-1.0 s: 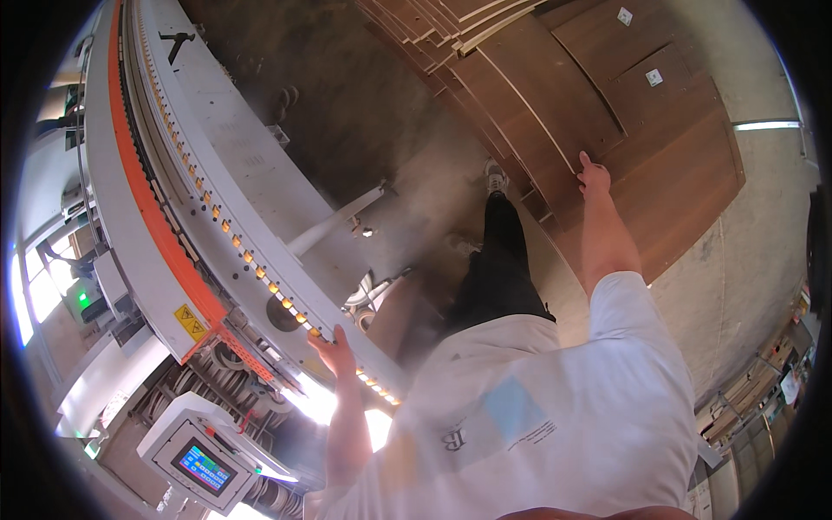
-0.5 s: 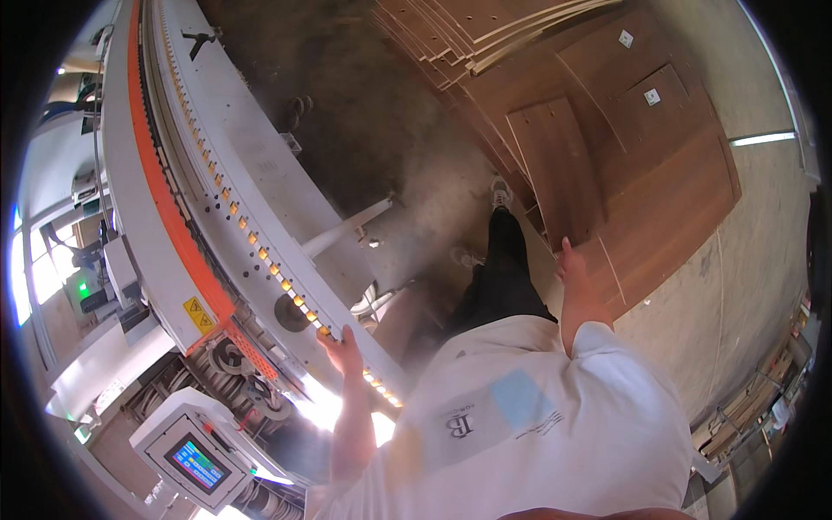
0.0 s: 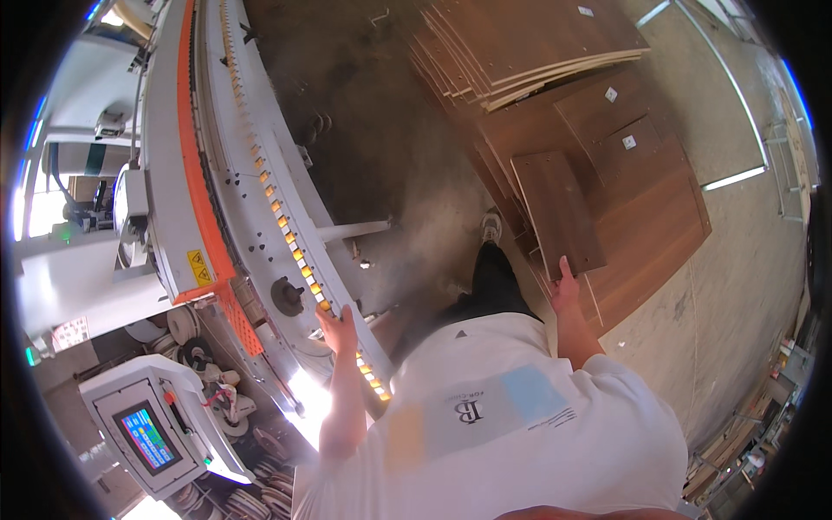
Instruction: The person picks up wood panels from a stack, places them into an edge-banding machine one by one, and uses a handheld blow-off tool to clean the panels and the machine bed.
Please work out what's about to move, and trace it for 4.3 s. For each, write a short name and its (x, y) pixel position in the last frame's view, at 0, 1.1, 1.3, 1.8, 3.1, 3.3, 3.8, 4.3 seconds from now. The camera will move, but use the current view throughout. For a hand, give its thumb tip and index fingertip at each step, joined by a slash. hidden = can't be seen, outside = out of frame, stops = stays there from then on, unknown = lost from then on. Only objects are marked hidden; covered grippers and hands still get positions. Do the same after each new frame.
brown wood panel with drilled holes: (556, 211) (369, 306) (329, 320) (291, 346) hidden hidden hidden hidden
narrow brown wood panel: hidden hidden hidden hidden (547, 287) (573, 276) (580, 262) (580, 262)
small brown wood panel with white label: (630, 152) (630, 152) (630, 152) (630, 152) (630, 152) (630, 152) (628, 147) (615, 176)
left hand: (347, 307)/(319, 304) (357, 356)/(358, 347) (344, 371)/(346, 363) (317, 363)/(315, 350) (459, 303)/(457, 296) (436, 302)/(434, 297) (443, 284)/(444, 280) (445, 262)/(448, 259)
right hand: (562, 259)/(562, 260) (459, 249)/(447, 251) (440, 255)/(432, 258) (491, 258)/(489, 257) (550, 268)/(548, 269) (568, 237)/(568, 242) (602, 186)/(611, 184) (593, 228)/(599, 223)

